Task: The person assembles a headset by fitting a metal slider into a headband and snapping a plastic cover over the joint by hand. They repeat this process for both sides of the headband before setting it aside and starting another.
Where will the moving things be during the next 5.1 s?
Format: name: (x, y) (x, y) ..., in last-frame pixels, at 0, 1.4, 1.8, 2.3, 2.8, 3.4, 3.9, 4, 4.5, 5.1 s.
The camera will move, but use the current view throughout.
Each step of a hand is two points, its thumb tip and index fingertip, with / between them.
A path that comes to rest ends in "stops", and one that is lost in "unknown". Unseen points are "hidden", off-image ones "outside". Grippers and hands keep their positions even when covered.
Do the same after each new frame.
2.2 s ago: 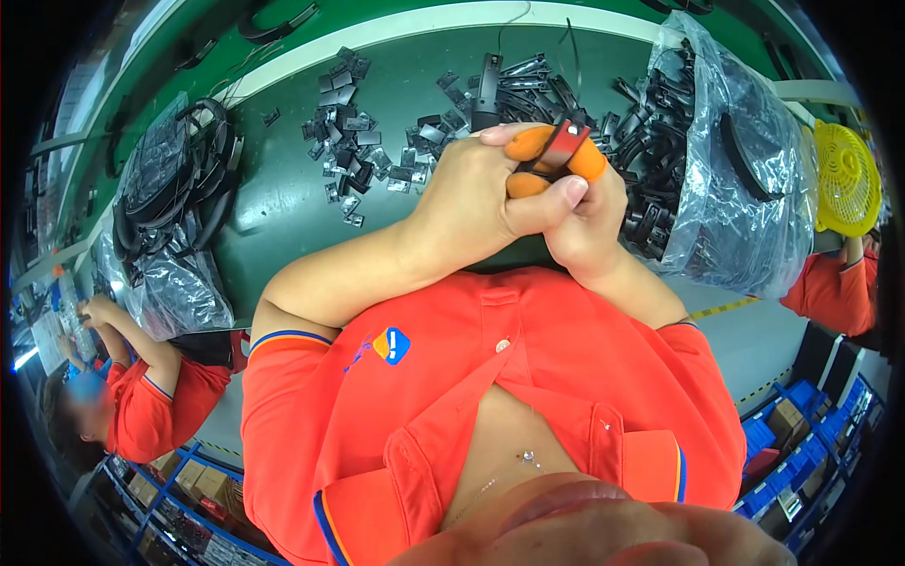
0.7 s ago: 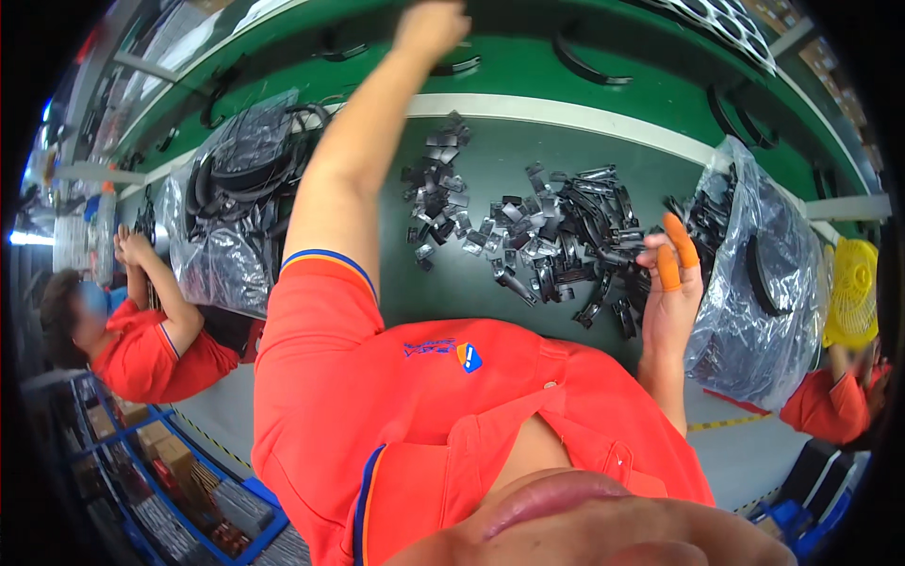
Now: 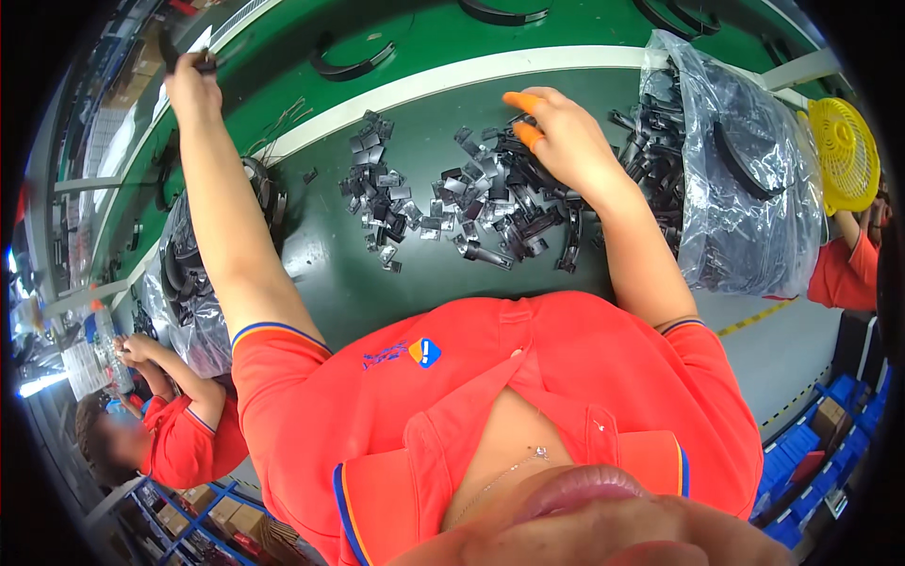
black headband with metal sliders: (181, 59) (489, 222) (493, 223) (490, 227) (494, 220) (492, 198) (498, 203) (501, 205) (501, 207) (517, 218)
long curved black plastic slider insert: hidden (543, 156) (538, 168) (543, 171) (541, 166) (545, 171) (547, 170) (548, 169) (550, 177) (544, 192)
left hand: (199, 52)/(195, 50) (464, 155)/(510, 137) (481, 162)/(516, 147) (481, 167)/(512, 168) (490, 168)/(508, 170) (502, 176)/(513, 199) (499, 171)/(520, 200) (504, 173)/(522, 201) (504, 182)/(517, 205) (530, 211)/(517, 197)
right hand: (531, 123)/(521, 97) (588, 135)/(570, 115) (570, 148)/(552, 125) (599, 132)/(538, 125) (585, 137)/(560, 134) (576, 155)/(525, 150) (582, 157)/(526, 157) (583, 157)/(530, 155) (578, 163)/(527, 160) (534, 182)/(527, 166)

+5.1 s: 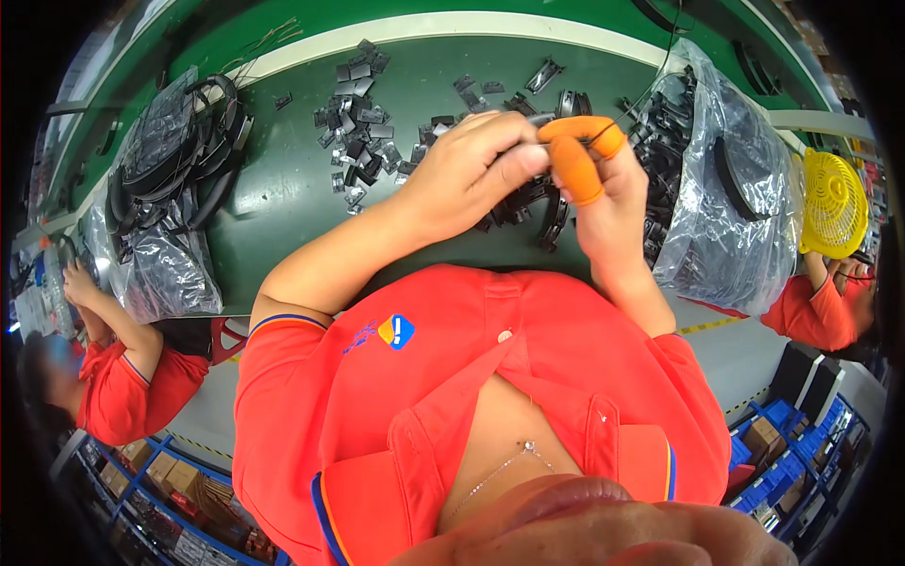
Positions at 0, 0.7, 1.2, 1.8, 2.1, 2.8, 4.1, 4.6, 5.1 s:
black headband with metal sliders: (529, 177) (522, 185) (282, 46) (414, 61) (496, 100) (527, 133) (556, 146) (545, 144) (558, 180)
long curved black plastic slider insert: (565, 157) (552, 174) hidden hidden hidden hidden hidden hidden hidden
small black plastic cover: hidden hidden hidden hidden (565, 101) (534, 136) hidden hidden hidden
left hand: (543, 173)/(528, 156) (529, 195)/(548, 181) (181, 53)/(208, 3) (369, 21)/outside (495, 94)/(505, 61) (533, 149)/(542, 107) (581, 222)/(577, 165) (596, 245)/(590, 200) (589, 229)/(588, 176)
right hand: (555, 144)/(549, 126) (581, 132)/(564, 129) (544, 54)/(530, 45) (514, 80)/(507, 57) (579, 101)/(569, 71) (570, 112)/(548, 73) (541, 181)/(544, 141) (542, 195)/(541, 161) (580, 186)/(558, 136)

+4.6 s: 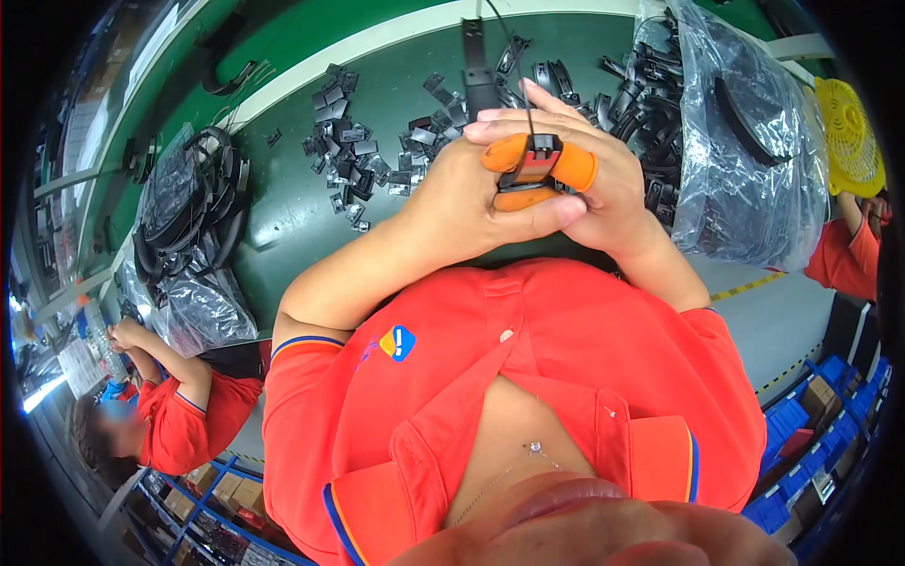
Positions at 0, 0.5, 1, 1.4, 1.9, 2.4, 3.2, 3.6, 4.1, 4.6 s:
black headband with metal sliders: (501, 127) (521, 160) (513, 158) outside outside stops
black headband with metal sliders: hidden hidden hidden hidden hidden outside (455, 148) (459, 180) stops
long curved black plastic slider insert: hidden hidden hidden hidden (520, 55) (574, 97) (521, 94) (498, 94) (507, 94) (503, 88)
left hand: (577, 224)/(568, 175) (566, 208)/(562, 149) (531, 181)/(532, 173) (423, 7)/outside outside outside (402, 86)/(443, 67) (422, 94)/(470, 72) (433, 91)/(483, 90) (426, 82)/(475, 86)
right hand: (514, 181)/(499, 147) (543, 164)/(516, 116) (580, 150)/(519, 128) (536, 43)/(517, 18) (539, 65)/(531, 42) (547, 103)/(564, 81) (566, 72)/(545, 55) (535, 82)/(523, 60) (593, 80)/(528, 89) (559, 72)/(536, 50)

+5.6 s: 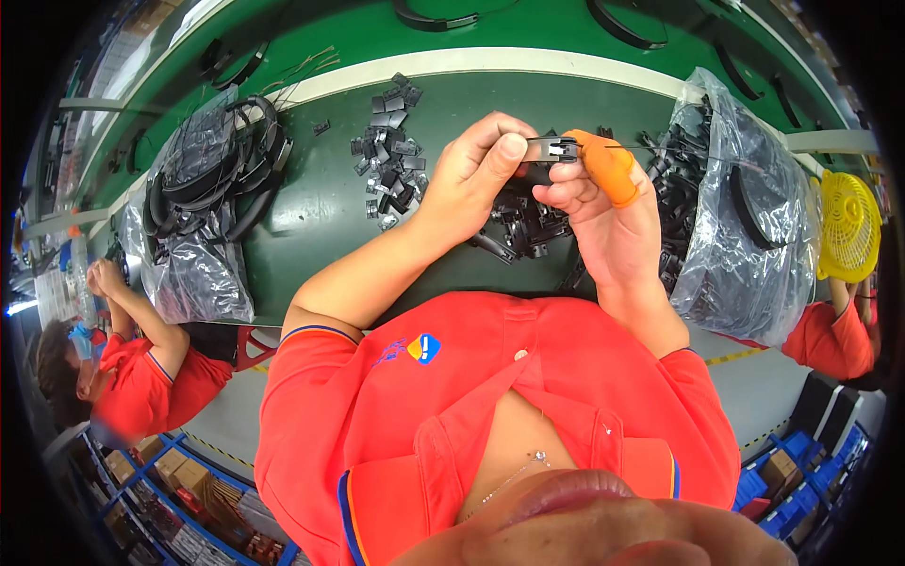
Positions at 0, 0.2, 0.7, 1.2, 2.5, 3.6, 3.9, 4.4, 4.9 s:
black headband with metal sliders: (520, 167) (530, 178) (526, 191) (531, 198) (527, 212) (422, 120) (447, 124) (494, 139) (545, 152)
long curved black plastic slider insert: (566, 149) (573, 154) (575, 160) (580, 175) (571, 190) hidden hidden hidden hidden
small black plastic cover: hidden hidden hidden hidden hidden (497, 151) (530, 166) (572, 154) (575, 161)
left hand: (518, 136)/(535, 145) (534, 152)/(537, 167) (529, 160)/(547, 182) (533, 166)/(552, 192) (531, 200)/(557, 195) (342, 55)/(390, 13) (398, 67)/(431, 33) (489, 117)/(513, 84) (549, 170)/(551, 126)
right hand: (619, 155)/(571, 136) (623, 158)/(579, 142) (610, 157)/(572, 150) (616, 174)/(570, 160) (597, 172)/(578, 155) (504, 157)/(500, 130) (538, 179)/(538, 155) (585, 157)/(566, 126) (594, 170)/(601, 142)

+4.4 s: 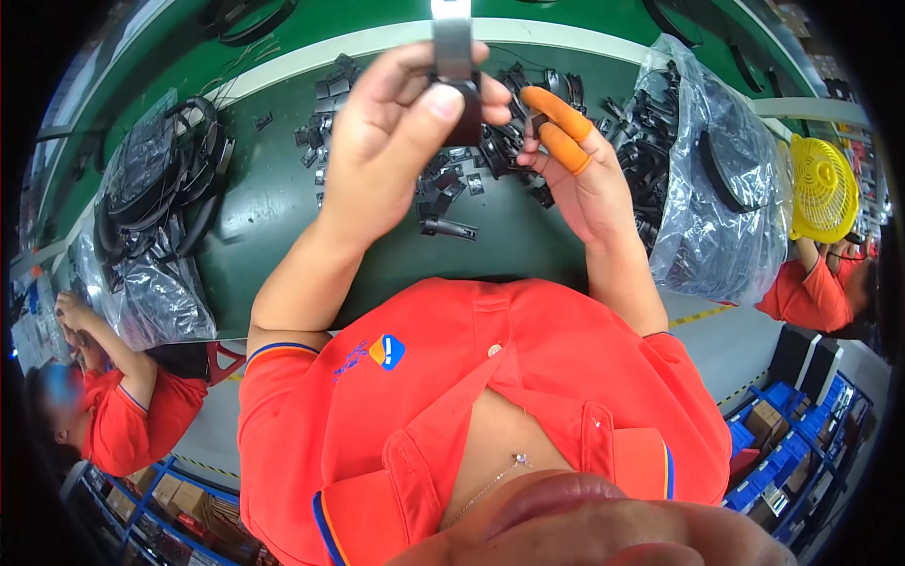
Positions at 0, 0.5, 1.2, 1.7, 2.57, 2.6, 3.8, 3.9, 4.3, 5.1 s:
black headband with metal sliders: (455, 113) (512, 125) (528, 158) (513, 164) (513, 173) (513, 174) (529, 217) (527, 218) (521, 214) (513, 198)
left hand: (450, 88)/(475, 51) (518, 144)/(517, 96) (535, 180)/(541, 140) (519, 178)/(530, 156) (546, 259)/(541, 186) (546, 260)/(542, 189) (517, 228)/(540, 223) (520, 226)/(538, 223) (513, 215)/(533, 220) (513, 197)/(514, 207)
right hand: (554, 128)/(531, 96) (568, 143)/(575, 112) (548, 140)/(525, 108) (530, 162)/(514, 125) (510, 224)/(512, 184) (511, 222)/(513, 184) (615, 187)/(541, 166) (626, 184)/(548, 163) (608, 184)/(533, 163) (592, 179)/(528, 159)

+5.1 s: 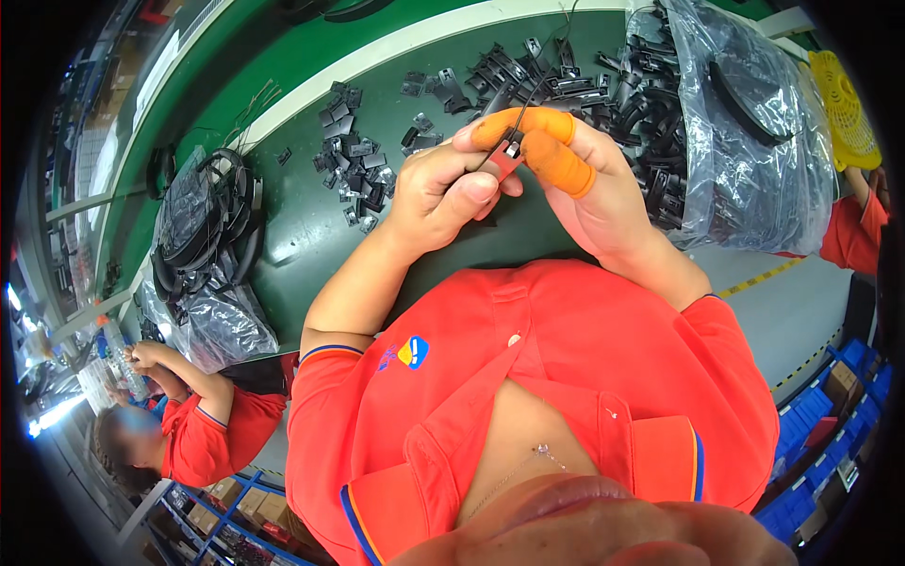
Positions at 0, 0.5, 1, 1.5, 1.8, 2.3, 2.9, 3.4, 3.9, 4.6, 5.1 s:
black headband with metal sliders: (486, 177) (489, 157) (494, 155) (506, 171) (505, 157) (497, 149) (501, 164) (498, 160) (507, 167) (537, 190) (527, 151)
left hand: (487, 176)/(504, 186) (509, 177)/(513, 176) (494, 160)/(498, 173) (508, 178)/(531, 148) (517, 171)/(511, 149) (493, 158)/(508, 148) (556, 247)/(539, 178) (581, 236)/(569, 192) (591, 251)/(570, 174) (582, 232)/(570, 179) (528, 169)/(545, 160)
right hand: (547, 136)/(488, 136) (529, 139)/(495, 135) (525, 155)/(495, 127) (536, 124)/(510, 124) (540, 121)/(518, 111) (489, 175)/(482, 118) (503, 212)/(498, 168) (518, 216)/(508, 182) (522, 217)/(518, 164) (563, 171)/(538, 131) (561, 129)/(516, 105)

